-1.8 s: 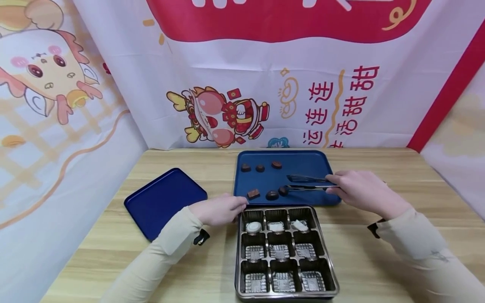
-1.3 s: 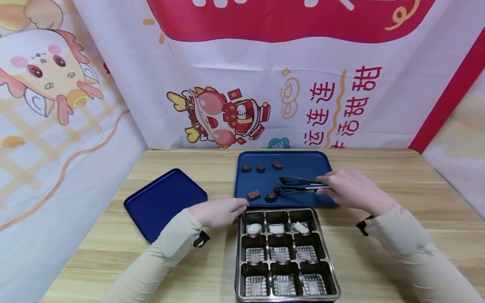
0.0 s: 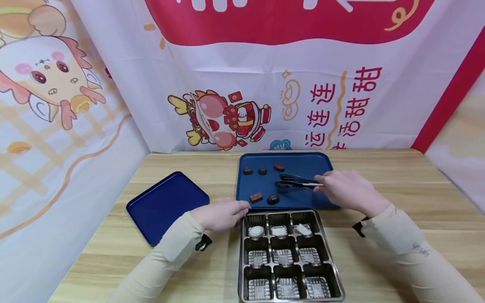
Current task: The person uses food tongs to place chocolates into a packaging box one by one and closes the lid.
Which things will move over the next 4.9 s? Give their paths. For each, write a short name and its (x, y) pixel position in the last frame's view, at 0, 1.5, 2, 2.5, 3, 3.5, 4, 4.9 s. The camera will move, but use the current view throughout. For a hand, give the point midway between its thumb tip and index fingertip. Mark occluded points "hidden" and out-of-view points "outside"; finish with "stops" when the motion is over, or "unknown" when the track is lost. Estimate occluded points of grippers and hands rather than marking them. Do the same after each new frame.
metal food tongs: (305, 182) (306, 187) (300, 202) (289, 228) (285, 239) (283, 245) (283, 245) (310, 183)
dark teardrop chocolate: (282, 185) (275, 187) (265, 209) (254, 233) (254, 246) (254, 253) stops
right hand: (311, 185) (316, 188) (309, 206) (300, 227) (296, 237) (290, 239) (291, 239) (314, 185)

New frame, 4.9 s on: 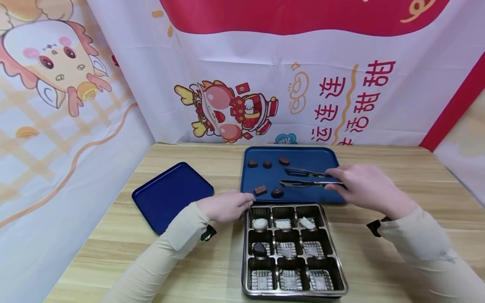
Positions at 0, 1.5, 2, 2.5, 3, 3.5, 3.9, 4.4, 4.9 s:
metal food tongs: (317, 178) (301, 188) (307, 187) (312, 186) (318, 183) (326, 174) (322, 179) (327, 209) (320, 236)
dark round chocolate: (277, 193) (275, 188) (281, 188) (287, 188) (289, 185) (293, 175) (287, 180) (288, 211) (284, 243)
right hand: (321, 180) (306, 195) (315, 196) (322, 194) (325, 191) (336, 182) (333, 186) (336, 212) (331, 240)

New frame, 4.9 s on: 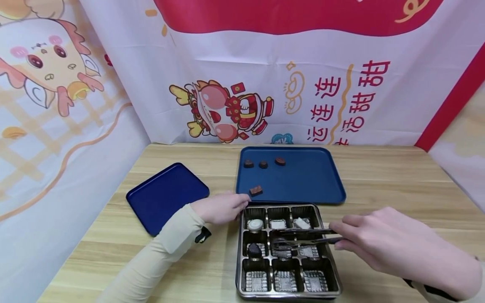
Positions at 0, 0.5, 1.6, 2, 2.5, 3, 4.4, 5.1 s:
metal food tongs: (317, 237) (313, 238) (316, 216) (319, 198) (315, 185) (293, 167) (280, 177) (290, 177)
rectangular brown chocolate: (255, 190) (255, 190) (255, 190) (255, 190) (255, 190) (255, 190) (258, 182) (266, 181)
right hand: (328, 242) (325, 242) (323, 216) (327, 201) (320, 186) (296, 171) (283, 183) (290, 182)

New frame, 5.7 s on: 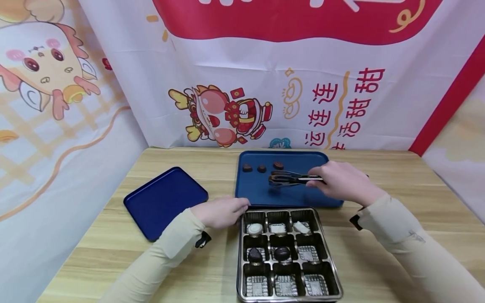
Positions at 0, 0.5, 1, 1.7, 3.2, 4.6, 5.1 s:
metal food tongs: (302, 178) (312, 176) (320, 188) (343, 204) (343, 231) (342, 227) (341, 197)
rectangular brown chocolate: (275, 180) (283, 175) (288, 185) (305, 204) (305, 235) (307, 251) (307, 251)
right hand: (303, 183) (315, 181) (325, 194) (355, 214) (357, 239) (355, 233) (346, 204)

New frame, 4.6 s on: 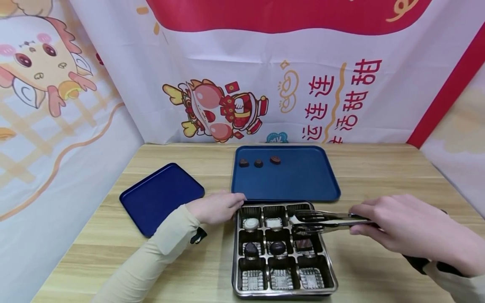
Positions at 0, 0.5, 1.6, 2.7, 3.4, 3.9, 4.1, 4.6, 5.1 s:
metal food tongs: (337, 221) (336, 192) (316, 162) (293, 158) (292, 159) (296, 161) (298, 164) (306, 168) (311, 173)
oval brown chocolate: (275, 160) (275, 160) (275, 160) (275, 160) (271, 159) (274, 161) (275, 163) (280, 167) (282, 169)
right hand: (350, 228) (342, 199) (321, 167) (298, 166) (295, 167) (298, 168) (300, 170) (304, 170) (309, 175)

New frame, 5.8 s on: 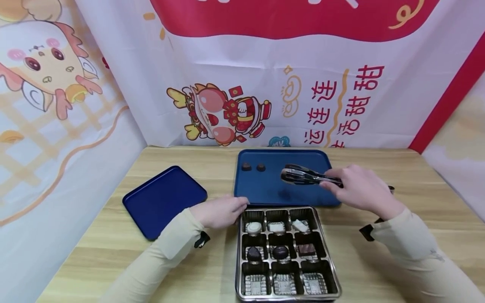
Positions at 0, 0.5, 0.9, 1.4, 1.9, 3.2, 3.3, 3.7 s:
metal food tongs: (318, 178) (319, 179) (317, 184) (311, 196) (303, 215) (284, 259) stops
oval brown chocolate: (287, 174) (286, 176) (281, 182) (272, 196) (265, 218) (250, 271) stops
right hand: (317, 180) (320, 182) (318, 187) (311, 199) (304, 216) (293, 260) stops

